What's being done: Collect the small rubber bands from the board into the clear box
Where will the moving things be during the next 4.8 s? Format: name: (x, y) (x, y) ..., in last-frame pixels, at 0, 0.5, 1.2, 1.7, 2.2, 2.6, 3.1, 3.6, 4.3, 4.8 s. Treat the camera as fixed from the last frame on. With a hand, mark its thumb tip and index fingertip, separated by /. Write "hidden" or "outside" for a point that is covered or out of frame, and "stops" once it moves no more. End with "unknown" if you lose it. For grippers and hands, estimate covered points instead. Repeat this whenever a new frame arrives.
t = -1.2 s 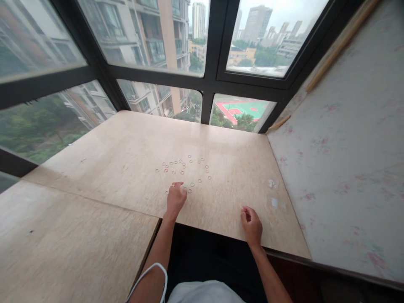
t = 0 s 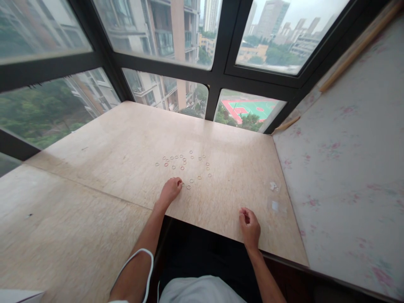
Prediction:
small thin rubber band: (183, 185) (184, 186) (201, 184) (259, 193) (285, 195) (286, 196) hidden hidden hidden hidden
small thin rubber band: (191, 181) (191, 181) (191, 181) (191, 181) (191, 181) (191, 181) (191, 181) (191, 181) (192, 182) (200, 186)
left hand: (180, 183)/(182, 184) (182, 186)/(182, 187) (196, 180)/(194, 183) (246, 193)/(241, 189) (273, 195)/(274, 195) (273, 195)/(275, 195) (242, 192)/(243, 192) (201, 198)/(204, 198) (200, 204)/(204, 203) (200, 204)/(205, 203)
right hand: (242, 213)/(241, 209) (243, 214)/(241, 209) (243, 214)/(241, 210) (245, 216)/(241, 211) (246, 219)/(241, 212) (245, 218)/(242, 211) (245, 217)/(240, 213) (238, 208)/(235, 205) (194, 183)/(193, 184) (201, 189)/(200, 188)

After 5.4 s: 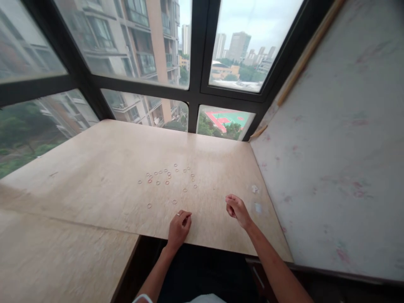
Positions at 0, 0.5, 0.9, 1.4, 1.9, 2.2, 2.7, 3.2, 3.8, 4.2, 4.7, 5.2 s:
small thin rubber band: (226, 199) (265, 203) (262, 202) hidden hidden hidden hidden hidden hidden hidden hidden hidden
small thin rubber band: (140, 182) (140, 182) (140, 182) (140, 182) (140, 182) (140, 182) (140, 182) (137, 182) (160, 193) (219, 200) (253, 200) (252, 198)
left hand: (189, 216)/(192, 216) (191, 215)/(192, 214) (191, 215)/(192, 214) (189, 214)/(191, 213) (149, 195)/(149, 192) (137, 190)/(139, 186) (137, 183)/(138, 184) (137, 185)/(137, 188) (159, 193)/(161, 193) (221, 201)/(220, 202) (253, 201)/(255, 202) (252, 200)/(254, 200)
right hand: (226, 199)/(227, 202) (265, 201)/(262, 204) (262, 201)/(261, 203) (241, 224)/(237, 222) (239, 223)/(238, 221) (239, 224)/(239, 221) (239, 224)/(239, 221) (239, 224)/(238, 221) (240, 224)/(237, 221) stops

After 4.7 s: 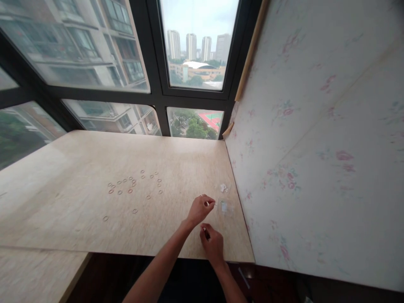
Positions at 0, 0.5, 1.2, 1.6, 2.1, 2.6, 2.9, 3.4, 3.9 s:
small green rubber band: (120, 192) (120, 192) (120, 192) (120, 192) (120, 192) (120, 197) (120, 201) (160, 201) (215, 202)
left hand: (213, 203)/(216, 204) (215, 202)/(218, 201) (151, 227)/(156, 226) (147, 233)/(153, 231) (146, 236)/(153, 232) (147, 237)/(154, 232) (147, 237)/(153, 232) (148, 233)/(154, 231) (152, 230)/(156, 227)
right hand: (203, 229)/(200, 226) (202, 229)/(199, 227) (197, 225)/(196, 224) (150, 200)/(152, 198) (118, 199)/(120, 193) unknown

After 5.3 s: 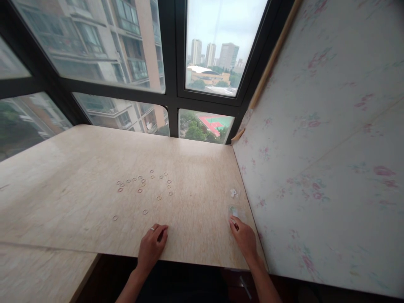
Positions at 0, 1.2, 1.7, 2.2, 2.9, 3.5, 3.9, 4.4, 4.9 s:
small thin rubber band: (128, 181) (128, 181) (128, 181) (133, 182) (139, 186) (214, 201) (232, 204) hidden hidden
left hand: (166, 230)/(168, 229) (124, 182)/(126, 181) (129, 181)/(131, 183) (131, 183)/(130, 184) (141, 185)/(139, 187) (214, 203)/(214, 202) (231, 205)/(233, 205) (203, 204)/(204, 204) (167, 225)/(169, 224)

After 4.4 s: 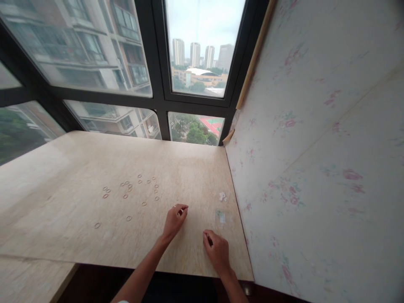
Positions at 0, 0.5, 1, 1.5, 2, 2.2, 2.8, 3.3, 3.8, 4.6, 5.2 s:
small thin rubber band: (149, 181) (149, 181) (149, 181) (149, 181) (149, 184) (151, 189) (192, 204) (223, 210) (223, 211) hidden hidden
left hand: (187, 209)/(189, 209) (147, 233)/(150, 232) (129, 236)/(134, 234) (128, 240)/(134, 239) (129, 240)/(135, 239) (130, 239)/(136, 238) (134, 238)/(138, 236) (136, 237)/(139, 235) (136, 236)/(139, 234) (105, 199)/(110, 197) (123, 185)/(127, 185)
right hand: (206, 234)/(202, 234) (203, 235)/(201, 234) (151, 205)/(151, 201) (146, 188)/(149, 183) (147, 189)/(150, 184) (145, 189)/(149, 187) (189, 205)/(194, 205) (222, 211)/(224, 213) (224, 212)/(223, 213) (174, 244)/(176, 246) (176, 241)/(178, 242)

